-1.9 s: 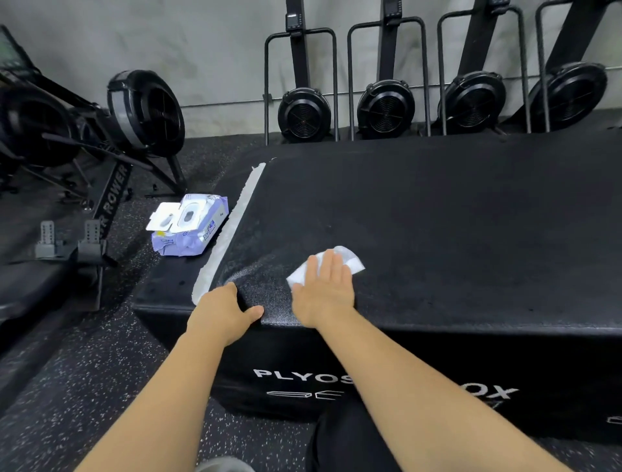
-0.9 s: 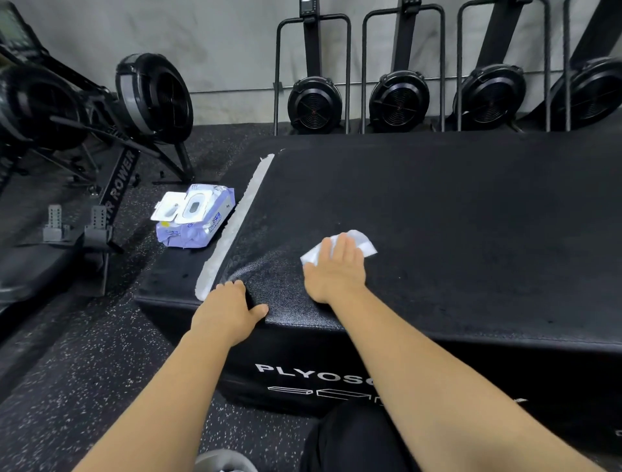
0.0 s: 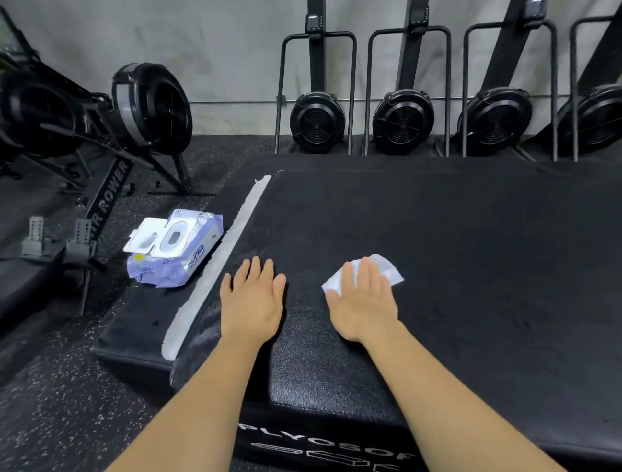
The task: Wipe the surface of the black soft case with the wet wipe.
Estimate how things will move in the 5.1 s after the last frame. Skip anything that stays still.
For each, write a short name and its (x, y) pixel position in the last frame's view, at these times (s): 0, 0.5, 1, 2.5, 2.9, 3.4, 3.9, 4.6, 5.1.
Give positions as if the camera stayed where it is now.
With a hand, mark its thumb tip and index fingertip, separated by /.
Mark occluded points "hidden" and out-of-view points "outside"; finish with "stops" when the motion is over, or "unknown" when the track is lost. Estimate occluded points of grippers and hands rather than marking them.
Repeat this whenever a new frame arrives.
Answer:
white wet wipe: (363, 273) (350, 256) (339, 248) (366, 227) (338, 224) (370, 221) (329, 208) (375, 206) (307, 195)
left hand: (277, 275)/(267, 259) (273, 275)/(268, 258) (275, 275)/(269, 259) (276, 275)/(271, 257) (276, 275)/(270, 257) (278, 270)/(271, 254) (288, 211)/(281, 205) (301, 212)/(292, 205) (296, 212)/(290, 203)
right hand: (332, 287)/(350, 259) (330, 273)/(332, 248) (310, 261)/(328, 236) (346, 237)/(354, 218) (310, 228)/(335, 212) (351, 232)/(359, 214) (307, 220)/(317, 202) (363, 214)/(363, 198) (293, 204)/(295, 189)

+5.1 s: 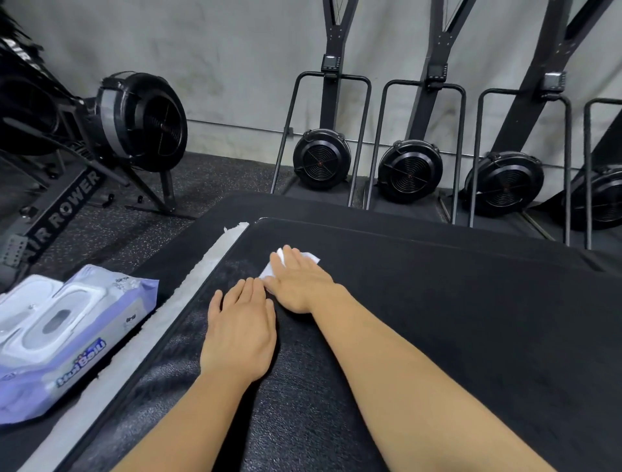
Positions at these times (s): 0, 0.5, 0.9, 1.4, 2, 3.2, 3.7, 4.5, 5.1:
white wet wipe: (289, 263) (388, 270) (284, 249) (391, 259) (301, 242) (360, 236) (318, 243) (449, 253) (385, 262)
right hand: (267, 275)/(275, 250) (367, 276)/(383, 258) (259, 258)/(271, 241) (375, 268)/(381, 250) (291, 248)/(293, 244) (352, 242)/(353, 232) (299, 250)/(310, 236) (432, 256)/(442, 246) (374, 269)/(373, 262)

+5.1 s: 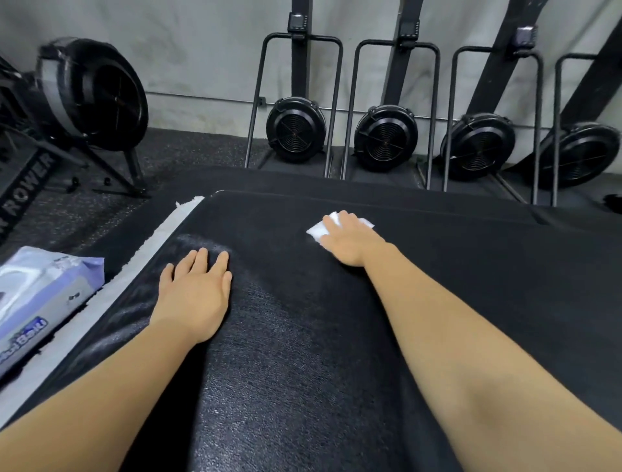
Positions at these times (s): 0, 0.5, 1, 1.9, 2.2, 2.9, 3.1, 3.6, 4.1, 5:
white wet wipe: (337, 227) (371, 234) (348, 251) (330, 285) (416, 264) (327, 316) (400, 295) (378, 316) (383, 317) (306, 405)
left hand: (224, 270)/(222, 248) (225, 271)/(221, 248) (224, 270)/(221, 248) (223, 271)/(220, 250) (224, 270)/(221, 250) (223, 271)/(220, 251) (222, 270)/(220, 250) (222, 270)/(220, 252) (220, 270)/(219, 254) (224, 313)/(214, 282)
right hand: (325, 234)/(327, 228) (352, 240)/(364, 228) (333, 259)/(334, 239) (315, 296)/(319, 264) (399, 273)/(407, 249) (310, 329)/(318, 289) (380, 304)/(387, 275) (346, 323)/(369, 291) (359, 332)/(368, 292) (272, 436)/(297, 367)

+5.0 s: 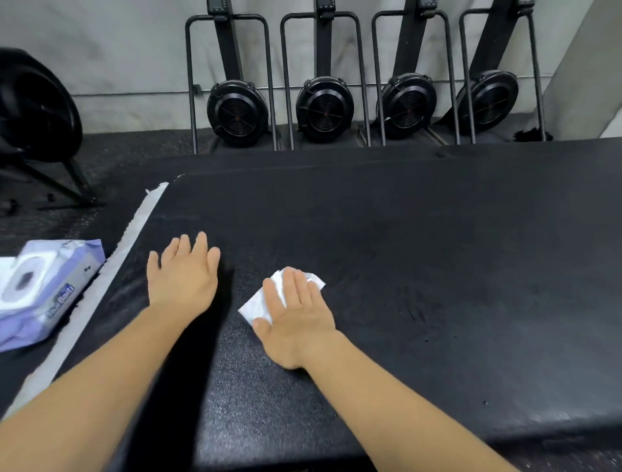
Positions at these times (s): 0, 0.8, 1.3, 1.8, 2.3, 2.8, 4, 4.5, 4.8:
white wet wipe: (280, 296) (350, 269) (327, 282) (371, 257) (297, 332) (383, 268) (391, 296) (298, 395) (392, 351)
left hand: (210, 250)/(197, 235) (245, 315)/(232, 290) (245, 315)/(234, 290) (245, 315)/(233, 289) (244, 316)/(233, 290) (245, 315)/(233, 291) (245, 316)/(233, 291) (239, 351)/(219, 319) (249, 364)/(230, 331)
right hand: (261, 316)/(270, 276) (326, 281)/(341, 254) (309, 301)/(309, 265) (347, 268)/(361, 241) (275, 357)/(280, 308) (363, 281)/(372, 251) (367, 309)/(379, 274) (281, 427)/(281, 363) (380, 369)/(371, 322)

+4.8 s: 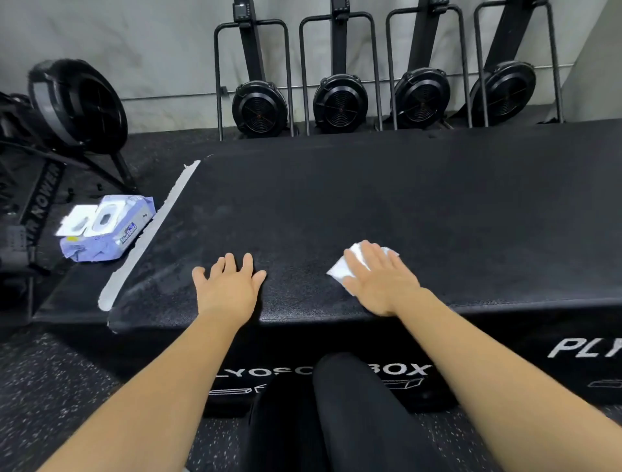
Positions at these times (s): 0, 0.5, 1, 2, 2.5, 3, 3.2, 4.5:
white wet wipe: (360, 265) (293, 288) (363, 289) (438, 281) (387, 276) (400, 266) (444, 252) (418, 241)
left hand: (257, 268)/(245, 251) (252, 267)/(245, 252) (256, 267)/(243, 252) (280, 254)/(274, 240) (312, 253)/(306, 245) (311, 257)/(304, 247) stops
right hand: (349, 274)/(346, 247) (273, 299)/(291, 264) (351, 304)/(348, 269) (427, 291)/(427, 259) (365, 284)/(383, 253) (389, 282)/(385, 251) (431, 262)/(431, 237) (400, 250)/(411, 227)

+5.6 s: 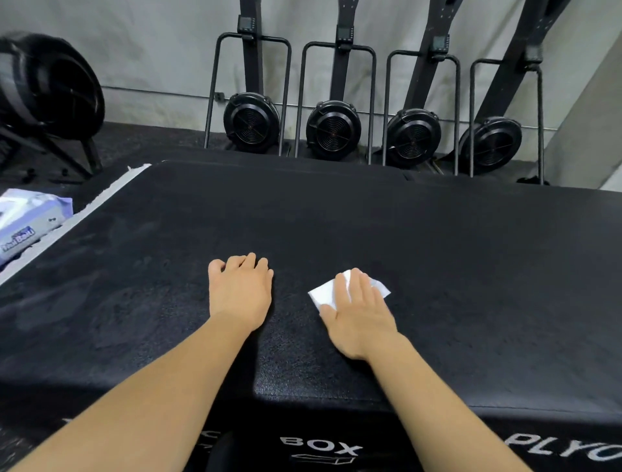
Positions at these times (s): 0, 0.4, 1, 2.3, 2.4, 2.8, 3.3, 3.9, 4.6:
white wet wipe: (348, 290) (317, 285) (347, 266) (293, 247) (314, 240) (378, 230) (287, 235) (368, 221) (361, 209)
left hand: (261, 265)/(257, 281) (262, 269)/(258, 280) (264, 268)/(262, 269) (267, 269)/(262, 266) (267, 269)/(262, 264) (266, 270)/(263, 261) (266, 264)/(259, 275) (276, 213)/(273, 209) (282, 205)/(276, 193)
right hand: (327, 301)/(342, 271) (305, 299)/(303, 268) (326, 275)/(339, 249) (279, 256)/(285, 234) (300, 248)/(303, 232) (359, 233)/(373, 219) (273, 244)/(280, 223) (349, 223)/(364, 209) (347, 213)/(355, 199)

